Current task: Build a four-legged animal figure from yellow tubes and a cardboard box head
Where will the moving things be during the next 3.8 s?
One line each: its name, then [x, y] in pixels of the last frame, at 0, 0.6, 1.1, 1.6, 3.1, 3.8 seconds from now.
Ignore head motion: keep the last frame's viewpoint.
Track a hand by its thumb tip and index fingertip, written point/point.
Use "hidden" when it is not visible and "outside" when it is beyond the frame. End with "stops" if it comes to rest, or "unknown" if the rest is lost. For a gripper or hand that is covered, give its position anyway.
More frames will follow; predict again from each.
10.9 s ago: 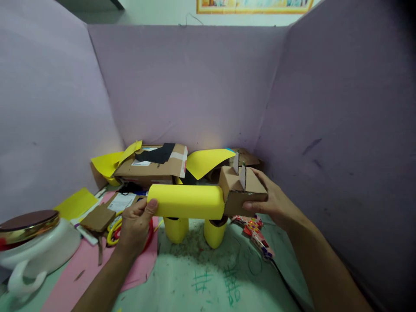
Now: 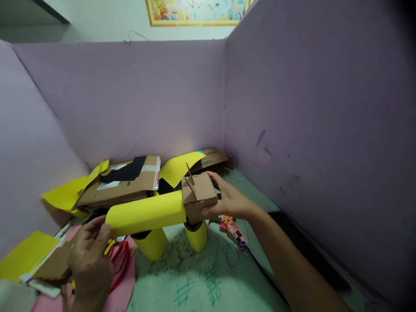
long yellow tube: hidden [146, 214] [145, 215] [147, 214] [122, 210] [116, 209]
cardboard box head with ears: [199, 197] [200, 196] [197, 197] [196, 196] [216, 173] [210, 183]
right hand: [202, 217]/[200, 177] [201, 216]/[200, 177] [202, 218]/[196, 179] [203, 216]/[197, 179] [214, 182]/[222, 164] [192, 251]/[196, 198]

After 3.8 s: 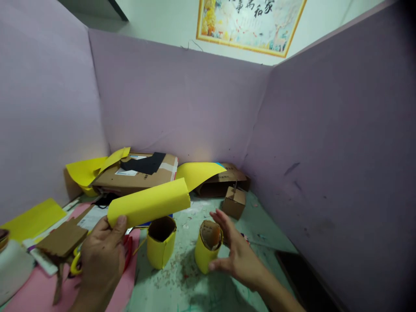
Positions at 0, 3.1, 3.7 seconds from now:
long yellow tube: [149, 204] [160, 213] [165, 214]
cardboard box head with ears: [235, 202] [228, 211] [228, 212]
left hand: [138, 213]/[131, 219] [140, 223]/[135, 219] [148, 225]/[135, 223]
right hand: [206, 272]/[214, 212] [239, 231]/[238, 189] [240, 233]/[239, 190]

